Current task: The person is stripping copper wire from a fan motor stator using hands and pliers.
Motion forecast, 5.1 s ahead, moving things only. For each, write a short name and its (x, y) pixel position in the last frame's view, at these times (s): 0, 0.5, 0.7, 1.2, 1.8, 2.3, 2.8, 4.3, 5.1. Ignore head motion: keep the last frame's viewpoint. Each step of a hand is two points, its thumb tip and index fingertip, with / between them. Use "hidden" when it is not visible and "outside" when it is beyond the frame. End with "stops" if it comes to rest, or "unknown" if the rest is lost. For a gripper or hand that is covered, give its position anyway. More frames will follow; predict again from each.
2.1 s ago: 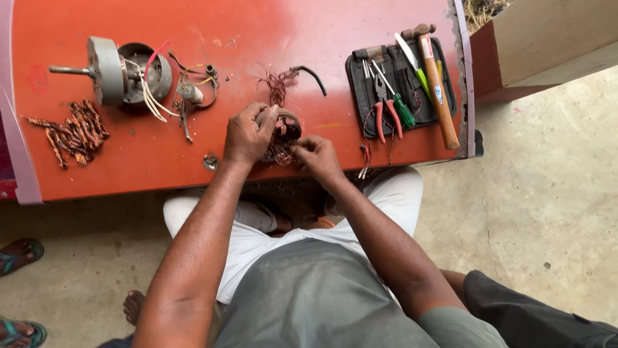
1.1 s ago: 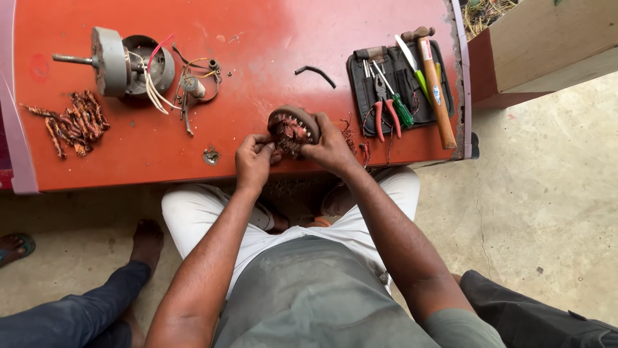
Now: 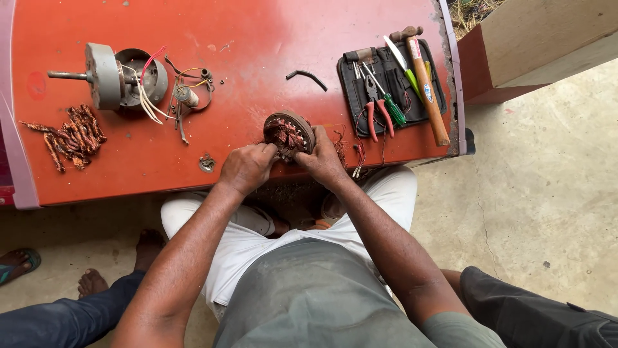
round metal stator with copper windings: (289, 135) (287, 136) (284, 136) (281, 138) (279, 140) (276, 140) (274, 144) (260, 132) (261, 131)
tangled bundle of copper wire: (338, 148) (338, 148) (334, 148) (331, 142) (328, 137) (324, 133) (319, 137) (297, 199) (284, 196)
left hand: (273, 157)/(271, 156) (273, 155)/(272, 155) (273, 153)/(271, 153) (270, 157)/(268, 158) (271, 153)/(270, 153) (268, 155)/(269, 150) (269, 154)/(269, 147) (256, 125)/(248, 124) (269, 126)/(257, 120)
right hand: (295, 153)/(304, 133) (296, 156)/(304, 134) (287, 158)/(298, 136) (291, 160)/(299, 139) (285, 161)/(297, 139) (287, 163)/(294, 136) (285, 169)/(292, 147) (263, 146)/(266, 141) (268, 147)/(274, 133)

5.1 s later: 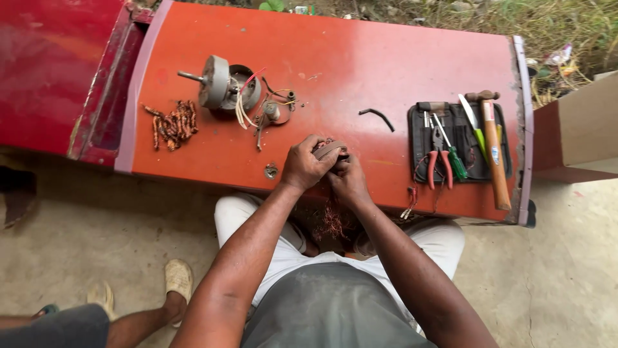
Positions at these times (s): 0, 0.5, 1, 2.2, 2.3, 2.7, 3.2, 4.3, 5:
tangled bundle of copper wire: (331, 218) (324, 218) (324, 221) hidden hidden hidden hidden hidden (351, 224)
right hand: (327, 170)/(335, 158) (328, 172)/(326, 173) (332, 181)/(328, 178) (330, 179)/(335, 176) (333, 179)/(332, 177) (335, 172)/(337, 165) stops

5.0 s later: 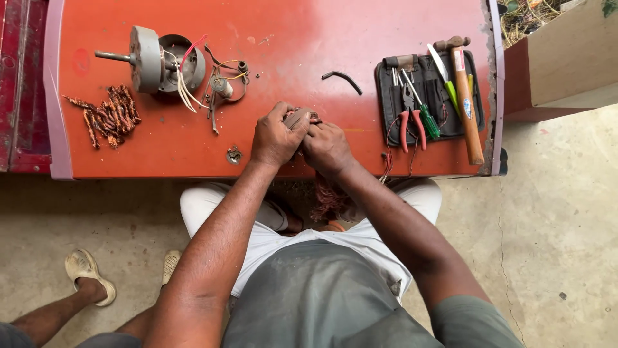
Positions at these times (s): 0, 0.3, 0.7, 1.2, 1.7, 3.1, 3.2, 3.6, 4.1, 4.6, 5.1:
tangled bundle of copper wire: (328, 196) (321, 199) (309, 197) (315, 192) (333, 188) hidden hidden hidden (349, 184) (359, 184) hidden
left hand: (307, 117)/(294, 116) (307, 117)/(293, 121) (308, 117)/(292, 116) (299, 113)/(288, 113) (296, 110)/(287, 115) (304, 110)/(290, 110) (307, 111)/(291, 112) (305, 114)/(289, 112) (300, 113)/(287, 125) (303, 117)/(296, 126) (311, 128)/(305, 125)
right hand: (302, 143)/(303, 140) (302, 143)/(303, 139) (294, 135)/(296, 130) (307, 134)/(309, 132) (310, 130)/(319, 117) (304, 147)/(300, 139) (294, 144)/(291, 137) (309, 154)/(305, 146) (296, 160)/(292, 150) (304, 167)/(290, 150) (307, 150)/(312, 136)

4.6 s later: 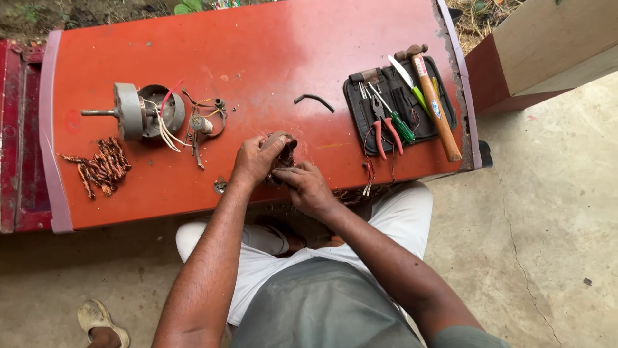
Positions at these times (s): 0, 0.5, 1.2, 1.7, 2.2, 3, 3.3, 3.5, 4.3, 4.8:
round metal stator with copper windings: (279, 154) (280, 157) (278, 153) (275, 153) (272, 159) (302, 166) (307, 165) (306, 168) (312, 163) (306, 163)
left hand: (282, 139)/(278, 149) (289, 149)/(285, 147) (284, 148)/(275, 145) (280, 139)/(262, 144) (275, 147)/(276, 156) (273, 168)/(267, 157) (253, 175)/(252, 172) (254, 186)/(246, 170) (261, 173)/(261, 171) (290, 171)/(285, 160)
right hand: (291, 186)/(274, 172) (293, 170)/(297, 155) (288, 152)/(291, 152) (290, 165)/(288, 156) (297, 166)/(300, 151) (302, 159)/(308, 151) (310, 158)/(315, 148) (308, 156)/(313, 147) (311, 157)/(319, 145) (302, 159)/(313, 146)

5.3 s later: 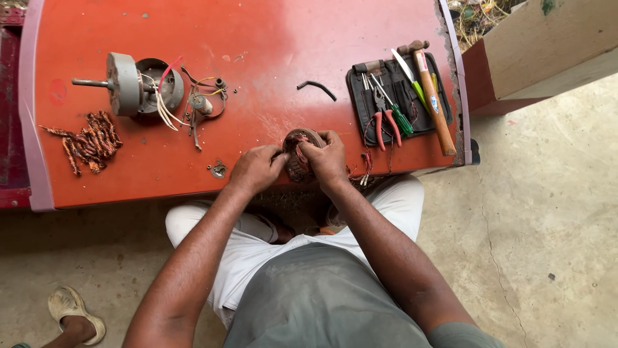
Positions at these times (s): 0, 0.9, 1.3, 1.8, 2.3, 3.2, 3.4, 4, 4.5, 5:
round metal stator with copper windings: (302, 154) (302, 153) (296, 152) (296, 157) (290, 151) (262, 146) stops
left hand: (284, 156)/(279, 156) (284, 151)/(282, 147) (275, 146)/(276, 146) (271, 157)/(273, 150) (276, 145)/(274, 136) (261, 129)/(257, 123) (263, 127)/(259, 122) (264, 128)/(260, 125) (264, 127)/(259, 126) (269, 126)/(258, 125)
right hand: (302, 143)/(311, 135) (301, 144)/(310, 136) (296, 144)/(307, 133) (295, 147)/(304, 140) (291, 138)/(300, 135) (285, 150)/(285, 146) (284, 152)/(284, 144) (285, 144)/(285, 145) (280, 151)/(280, 148) (280, 150)/(280, 150)

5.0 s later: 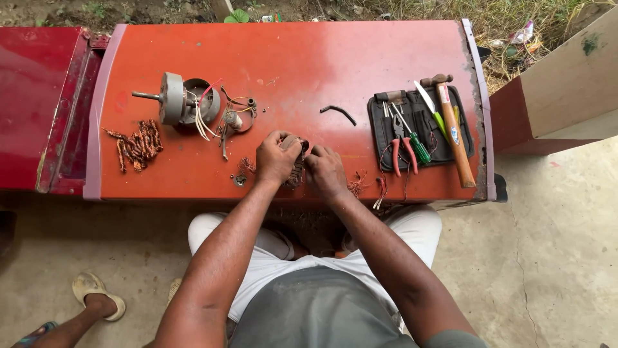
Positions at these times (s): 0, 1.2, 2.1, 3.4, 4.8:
right hand: (307, 165)/(307, 165) (307, 165)/(308, 164) (297, 172)/(301, 166) (300, 175)/(295, 170) (309, 176)/(303, 166)

